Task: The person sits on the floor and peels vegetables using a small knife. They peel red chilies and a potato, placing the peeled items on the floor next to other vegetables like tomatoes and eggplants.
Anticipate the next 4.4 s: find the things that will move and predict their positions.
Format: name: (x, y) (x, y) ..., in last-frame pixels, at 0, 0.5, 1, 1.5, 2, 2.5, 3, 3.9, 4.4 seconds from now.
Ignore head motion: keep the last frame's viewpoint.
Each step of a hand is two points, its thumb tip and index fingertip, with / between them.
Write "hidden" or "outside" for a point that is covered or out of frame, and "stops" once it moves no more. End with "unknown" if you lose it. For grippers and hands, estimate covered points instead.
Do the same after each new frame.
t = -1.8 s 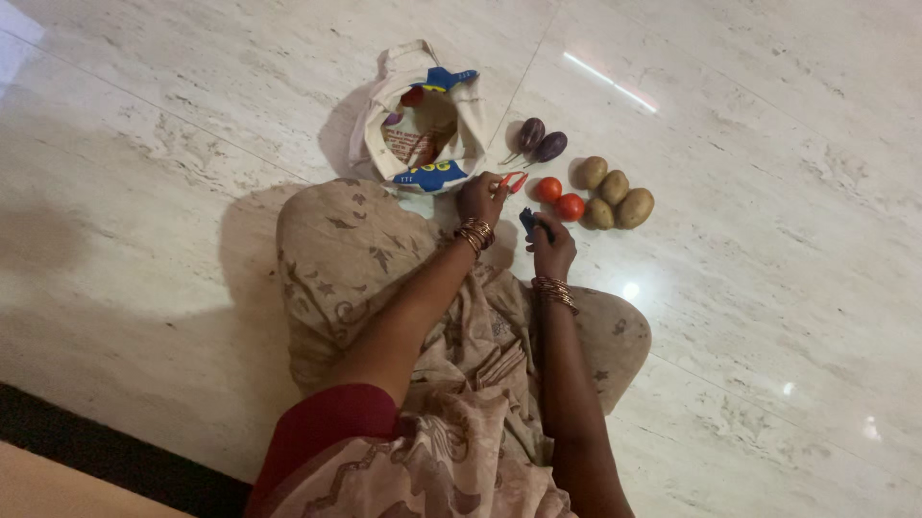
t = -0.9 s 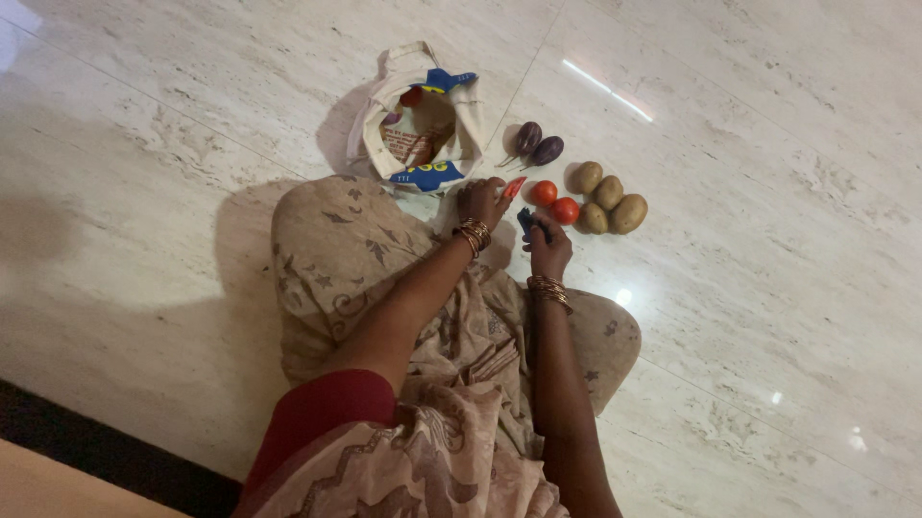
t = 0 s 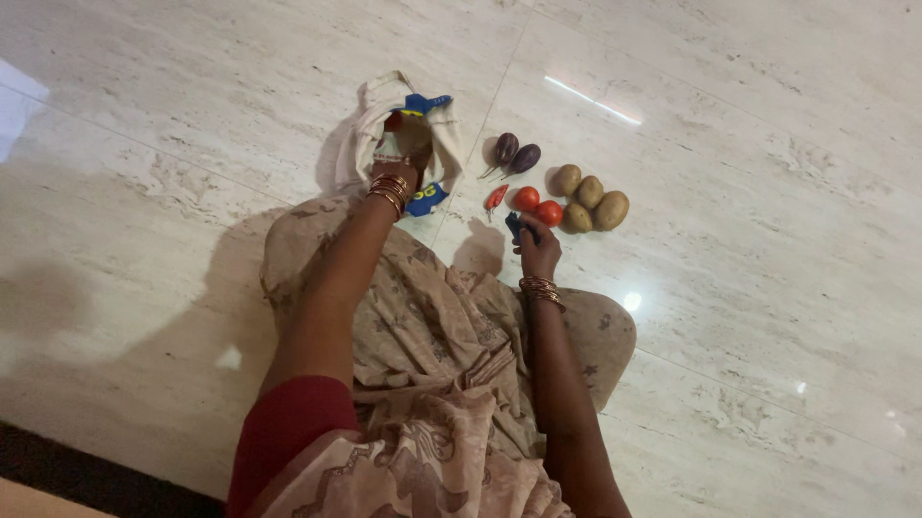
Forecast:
small blue brush: (519, 226) (518, 226) (516, 225) (519, 224) (518, 223) (517, 222) (519, 220) (512, 217) (499, 210)
curved red chili: hidden hidden hidden hidden hidden (406, 151) (460, 159) (493, 212) (492, 209)
left hand: (410, 161)/(403, 171) (413, 179)/(407, 169) (406, 158)/(401, 130) (425, 174)/(429, 166) (414, 156)/(412, 137) (408, 139)/(408, 144) (458, 156)/(465, 160) (497, 203)/(500, 202) (491, 198)/(496, 199)
right hand: (524, 230)/(524, 216) (524, 229)/(524, 217) (521, 229)/(522, 217) (523, 228)/(524, 214) (523, 226)/(522, 214) (523, 226)/(523, 213) (525, 224)/(526, 210) (513, 223)/(514, 209) (504, 223)/(499, 207)

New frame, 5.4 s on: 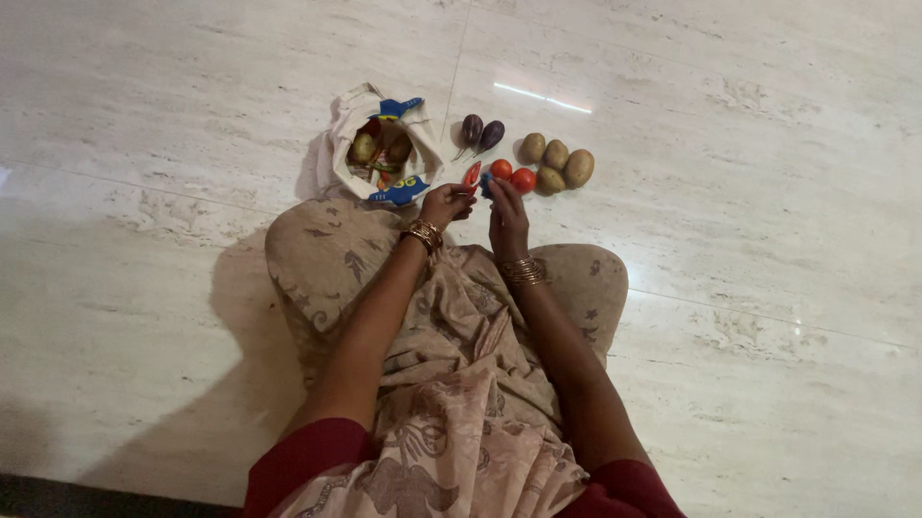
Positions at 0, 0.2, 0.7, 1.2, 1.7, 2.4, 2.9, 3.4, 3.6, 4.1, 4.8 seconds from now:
small blue brush: (488, 187) (467, 195) (514, 189) (488, 185) (470, 201) (498, 192) (498, 196) (469, 207) (484, 198) (492, 196) (512, 190)
curved red chili: (467, 191) (476, 186) (468, 188) (472, 197) (471, 191) (467, 197) (482, 207) (463, 193) (463, 193) (464, 194) (476, 194)
left hand: (470, 198)/(470, 188) (469, 197)/(469, 190) (467, 198)/(465, 192) (467, 201)/(469, 198) (462, 203)/(463, 199) (467, 207)/(463, 199) (477, 220)/(475, 208) (463, 203)/(460, 192) (469, 208)/(467, 200) (465, 203)/(462, 197) (472, 205)/(469, 199)
right hand: (497, 204)/(492, 181) (483, 214)/(471, 194) (512, 199)/(517, 179) (494, 202)/(493, 184) (484, 216)/(478, 198) (503, 207)/(503, 188) (507, 209)/(504, 193) (483, 224)/(474, 207) (494, 213)/(490, 195) (502, 209)/(499, 194) (516, 201)/(517, 185)

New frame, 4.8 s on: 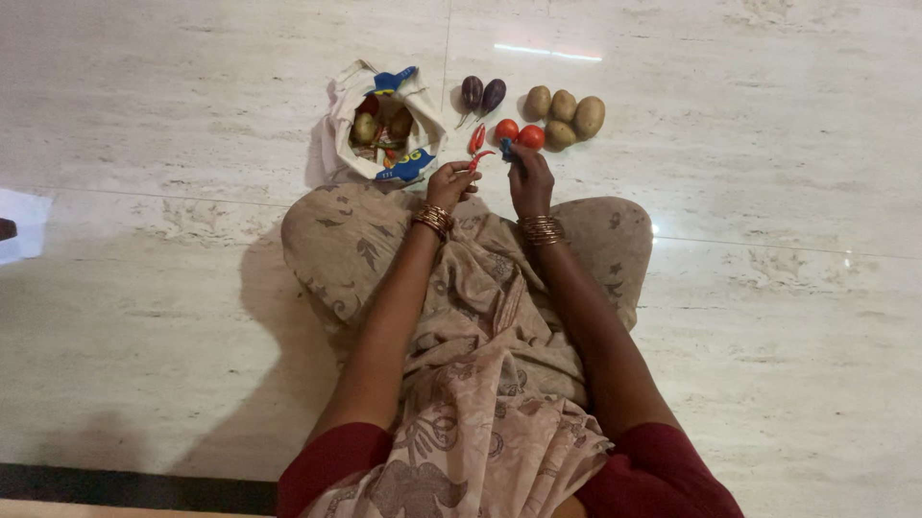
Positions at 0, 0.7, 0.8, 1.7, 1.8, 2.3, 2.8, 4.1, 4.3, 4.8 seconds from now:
small blue brush: (510, 151) (511, 149) (503, 150) (493, 158) (471, 174) (512, 152) (480, 169) (488, 161) (471, 167) (500, 155)
right hand: (516, 162)/(514, 145) (516, 161)/(514, 142) (510, 162)/(507, 145) (504, 169)/(498, 154) (488, 185)/(478, 171) (519, 158)/(516, 144) (495, 179)/(488, 164) (502, 172)/(495, 156) (488, 183)/(477, 165) (511, 168)/(506, 151)

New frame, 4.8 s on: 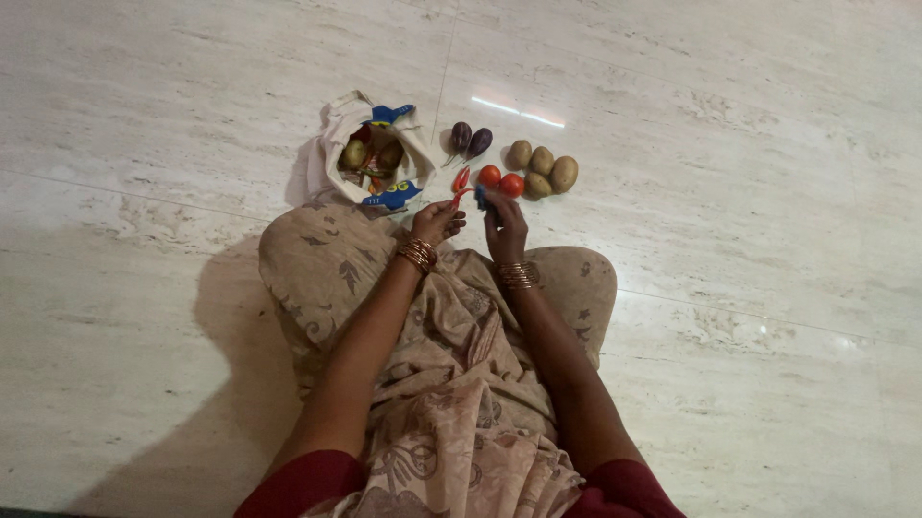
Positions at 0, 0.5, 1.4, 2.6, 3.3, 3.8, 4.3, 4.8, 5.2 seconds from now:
small blue brush: (483, 199) (484, 195) (483, 196) (467, 207) (490, 200) (475, 203) (455, 215) (489, 206) (457, 213)
right hand: (491, 212)/(489, 196) (492, 207)/(490, 190) (490, 207)/(488, 192) (478, 221)/(475, 205) (495, 211)/(495, 194) (485, 213)/(482, 200) (471, 226)/(464, 212) (493, 212)/(493, 198) (469, 228)/(463, 212)

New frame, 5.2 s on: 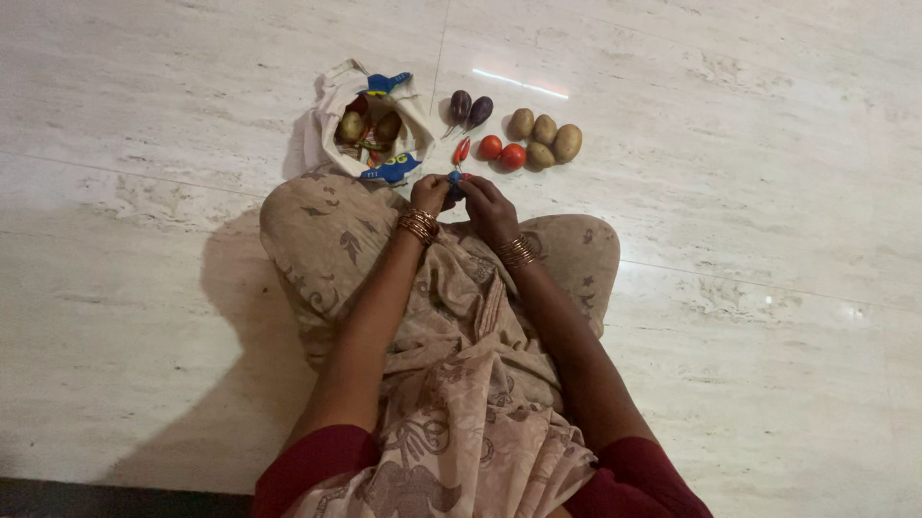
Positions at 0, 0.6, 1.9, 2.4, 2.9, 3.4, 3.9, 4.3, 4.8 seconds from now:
small blue brush: (457, 183) (476, 176) (473, 178) (452, 191) (499, 175) (467, 185) (484, 183) (479, 186) (496, 189)
left hand: (451, 175)/(454, 178) (447, 174)/(450, 174) (459, 185)/(462, 179) (451, 187)/(454, 170) (461, 193)/(461, 183) (459, 193)/(457, 184) (462, 200)/(457, 191) (462, 199)/(458, 191) (451, 190)/(444, 184)
right hand: (470, 197)/(462, 181) (484, 189)/(482, 173) (485, 187)/(482, 173) (466, 203)/(460, 188) (501, 184)/(503, 168) (479, 195)/(476, 180) (494, 195)/(493, 179) (488, 198)/(487, 183) (499, 196)/(500, 183)

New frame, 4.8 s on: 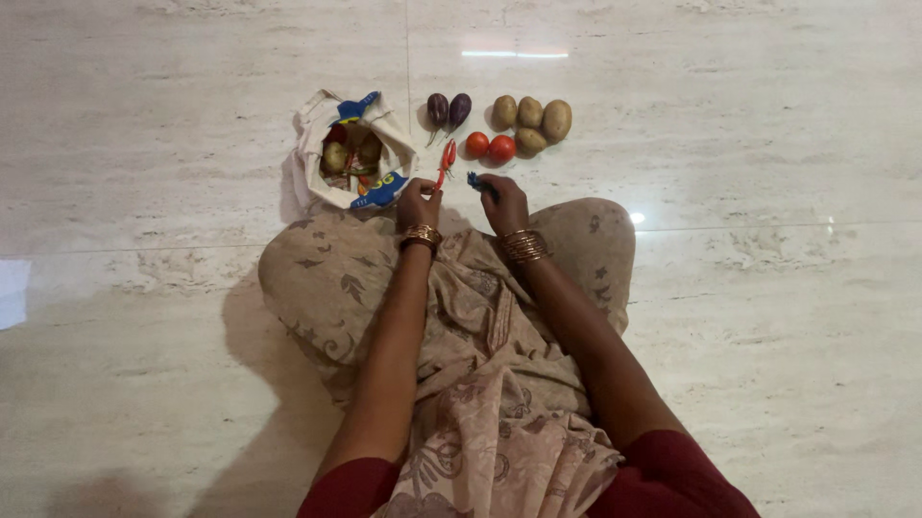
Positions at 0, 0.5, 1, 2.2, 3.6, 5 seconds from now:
small blue brush: (480, 184) (473, 187) (471, 184) (469, 181) (469, 160) (459, 157)
curved red chili: (441, 177) (435, 168) (432, 149) (403, 149) stops
left hand: (439, 192)/(431, 187) (435, 181)/(430, 177) (437, 167)/(431, 163) (335, 155)/(335, 163) (431, 155)/(425, 152) (432, 164)/(428, 162)
right hand: (484, 191)/(482, 177) (479, 196)/(475, 181) (477, 192)/(472, 177) (473, 187)/(468, 174) (472, 170)/(469, 152) (465, 163)/(457, 147)

